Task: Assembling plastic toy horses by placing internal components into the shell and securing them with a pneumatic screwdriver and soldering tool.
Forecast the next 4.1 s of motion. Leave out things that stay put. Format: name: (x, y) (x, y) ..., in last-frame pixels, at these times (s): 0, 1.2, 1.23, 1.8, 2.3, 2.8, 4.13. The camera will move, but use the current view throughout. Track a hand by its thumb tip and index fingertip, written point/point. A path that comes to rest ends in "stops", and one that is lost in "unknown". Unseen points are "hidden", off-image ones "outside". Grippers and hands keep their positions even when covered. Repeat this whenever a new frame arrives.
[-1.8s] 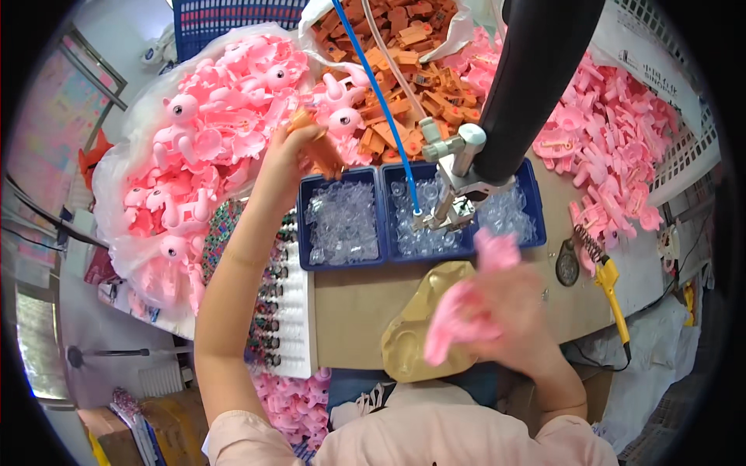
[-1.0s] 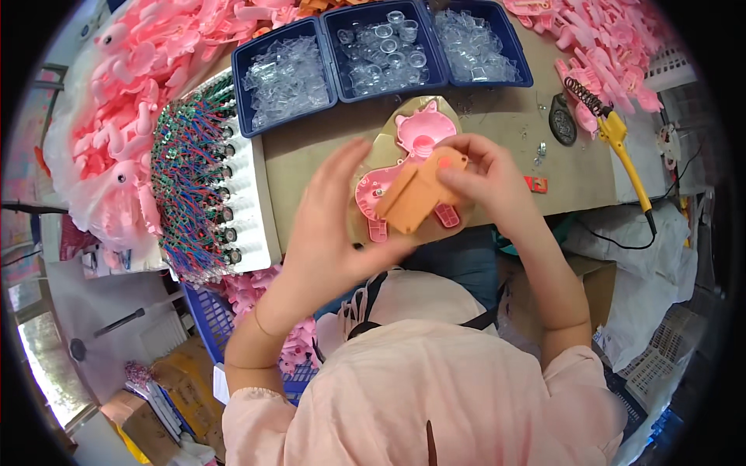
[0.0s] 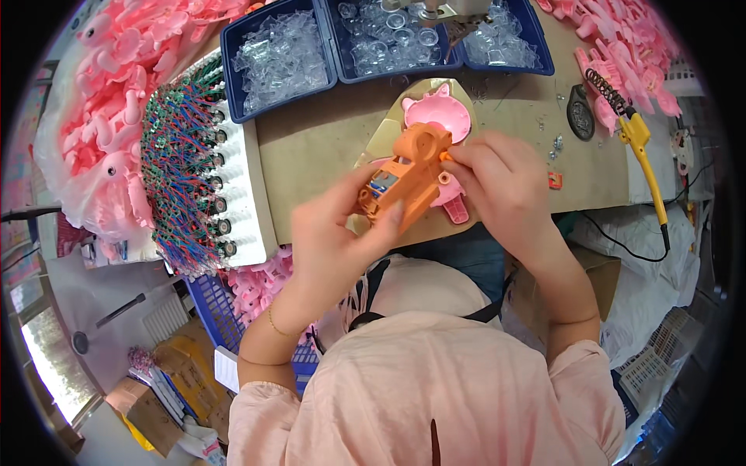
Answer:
orange plastic motor gearbox: (406, 178) (437, 170) (436, 170) (424, 173) stops
wire harness with circuit board and speaker: hidden hidden hidden hidden (161, 116) (351, 194) (327, 204)
left hand: (394, 207)/(380, 163) (419, 203)/(410, 158) (419, 204)/(407, 161) (187, 90)/(176, 93) (125, 121)/(133, 102) (317, 222)/(304, 191) (339, 226)/(319, 196)
right hand: (452, 168)/(460, 153) (477, 160)/(455, 126) (477, 160)/(455, 124) (510, 155)/(499, 147) (488, 187)/(480, 178) (380, 181)/(372, 172) (342, 258)/(317, 248)

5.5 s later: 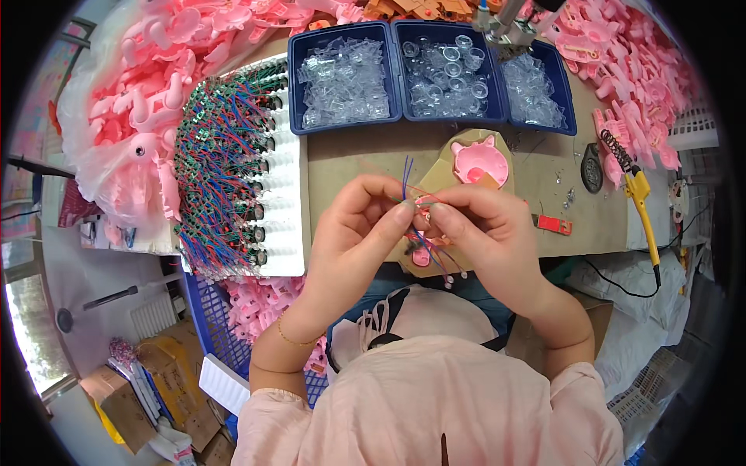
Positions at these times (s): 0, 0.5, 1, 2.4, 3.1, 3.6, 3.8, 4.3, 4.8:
wire harness with circuit board and speaker: (420, 221) (419, 236) hidden (414, 226) (417, 247) (414, 249) stops
yellow soldering iron: (638, 186) (638, 186) (638, 186) (613, 237) (576, 292) (515, 311) (510, 311) (512, 316) (518, 319)
left hand: (404, 208)/(407, 195) (398, 272)/(390, 266) (266, 186)/(266, 192) (426, 232)/(421, 222) (433, 243)/(433, 237) (436, 241)/(434, 237) stops
right hand: (431, 219)/(417, 213) (450, 208)/(441, 206) (452, 211)/(444, 191) (617, 261)/(628, 233) (571, 335)/(605, 287) (503, 349)/(526, 318) (500, 347)/(504, 306) (508, 344)/(505, 302) (498, 356)/(512, 311)

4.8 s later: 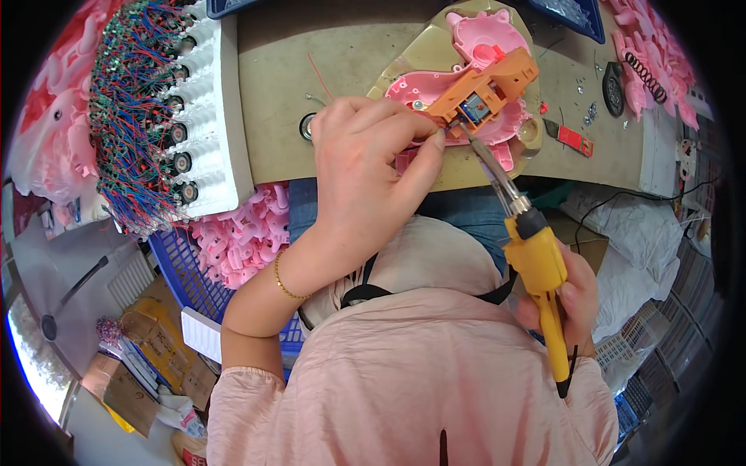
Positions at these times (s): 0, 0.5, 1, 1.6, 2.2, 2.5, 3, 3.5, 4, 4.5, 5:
wire harness with circuit board and speaker: (396, 163) (403, 157) (411, 151) (414, 152) (377, 141) (371, 130) (423, 154) (421, 152) (420, 155) (421, 154) (379, 141)
yellow soldering iron: (536, 259) (559, 255) (580, 228) (562, 237) (597, 225) (602, 221) (595, 231) (576, 234) (566, 248) (589, 230) (615, 217)
left hand: (432, 141)/(428, 140) (429, 149)/(428, 140) (446, 136)/(440, 131) (444, 131)/(435, 128) (352, 119)/(309, 63) (344, 132)/(338, 118) (446, 147)/(446, 135) (442, 140)/(439, 133) (446, 138)/(440, 136) (444, 143)/(440, 136) (390, 42)/(383, 44)
right hand: (507, 302)/(529, 247) (562, 294)/(556, 237) (565, 313)/(611, 251) (543, 285)/(562, 231) (582, 285)/(603, 220) (573, 293)/(636, 248) (569, 303)/(619, 246) (541, 299)/(593, 263) (564, 277)/(555, 223) (561, 302)/(598, 243) (600, 268)/(627, 230)

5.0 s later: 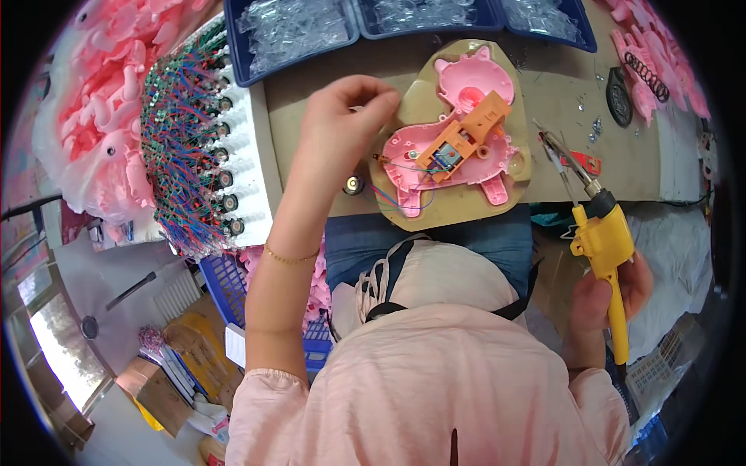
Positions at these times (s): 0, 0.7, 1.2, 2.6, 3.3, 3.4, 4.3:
orange plastic motor gearbox: (464, 137) (464, 137) (469, 123) (443, 140) stops
yellow soldering iron: (604, 236) (634, 225) (639, 225) (571, 238) (569, 236) (567, 239) (656, 203)
left hand: (387, 98)/(385, 97) (409, 94)/(395, 84) (470, 136)/(471, 119) (459, 173)/(451, 168) (456, 168)/(443, 162) unknown
right hand: (598, 288)/(630, 246) (636, 267)/(655, 238) (638, 263)/(657, 235) (552, 300)/(601, 255) (554, 294)/(584, 266) (551, 298)/(589, 257) (652, 234)/(671, 214)

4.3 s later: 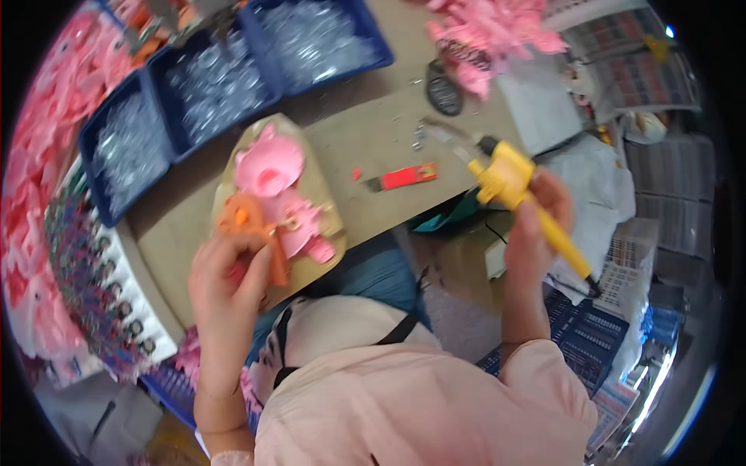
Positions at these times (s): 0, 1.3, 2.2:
orange plastic motor gearbox: (254, 233) (212, 190) hidden
wire harness with circuit board and speaker: hidden (183, 281) (221, 210)
yellow soldering iron: (506, 177) (504, 83) (504, 83)
left hand: (266, 254)/(259, 253) (172, 261)/(164, 260) (239, 270)/(225, 249)
right hand: (520, 204)/(539, 172) (233, 143)/(232, 133) (250, 253)/(238, 243)

